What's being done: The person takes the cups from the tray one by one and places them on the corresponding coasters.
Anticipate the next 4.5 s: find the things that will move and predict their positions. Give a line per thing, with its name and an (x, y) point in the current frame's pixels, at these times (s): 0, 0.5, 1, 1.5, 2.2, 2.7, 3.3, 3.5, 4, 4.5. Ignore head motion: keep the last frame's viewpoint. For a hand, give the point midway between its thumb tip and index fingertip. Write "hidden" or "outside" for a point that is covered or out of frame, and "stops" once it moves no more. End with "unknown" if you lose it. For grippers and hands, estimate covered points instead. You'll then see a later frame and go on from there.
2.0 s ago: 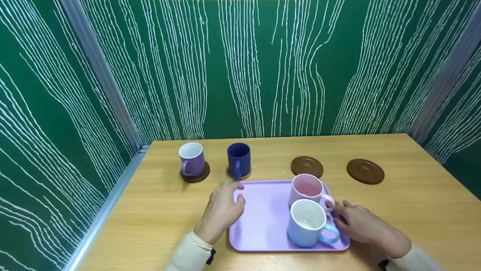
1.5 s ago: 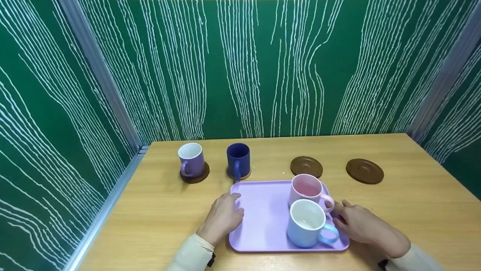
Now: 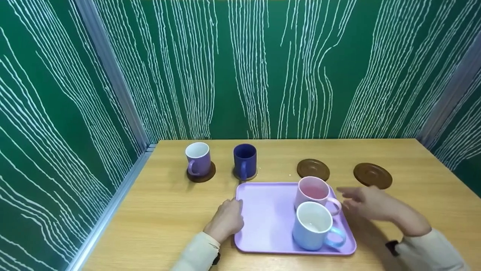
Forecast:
pink mug: (313, 193) (313, 193) (313, 193) (312, 193) (312, 192) (313, 181) (314, 159) (315, 151) (321, 145) (322, 148)
right hand: (348, 195) (342, 195) (342, 209) (344, 208) (343, 207) (344, 193) (342, 173) (341, 166) (339, 159) (335, 161)

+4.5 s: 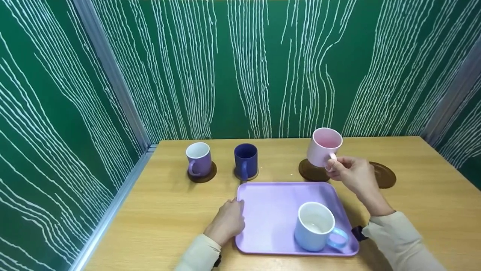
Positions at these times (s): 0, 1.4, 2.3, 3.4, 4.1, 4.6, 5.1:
pink mug: (324, 148) (321, 160) stops
right hand: (337, 161) (334, 172) (332, 171) (330, 172) (347, 164) (342, 183) (340, 202)

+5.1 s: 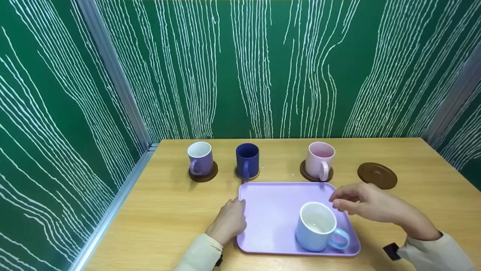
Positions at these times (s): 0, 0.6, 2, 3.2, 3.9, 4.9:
light blue mug: (316, 227) (316, 227) (317, 227) (313, 222) (326, 179) (360, 141)
right hand: (342, 202) (344, 216) (352, 237) (350, 225) (359, 190) (386, 154)

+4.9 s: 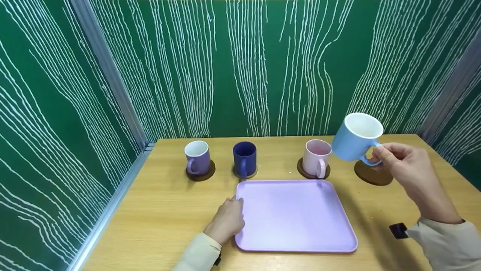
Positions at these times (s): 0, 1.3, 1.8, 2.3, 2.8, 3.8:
light blue mug: (356, 138) (380, 158) (381, 160) (381, 162) (380, 162) hidden
right hand: (382, 150) (398, 164) (400, 167) stops

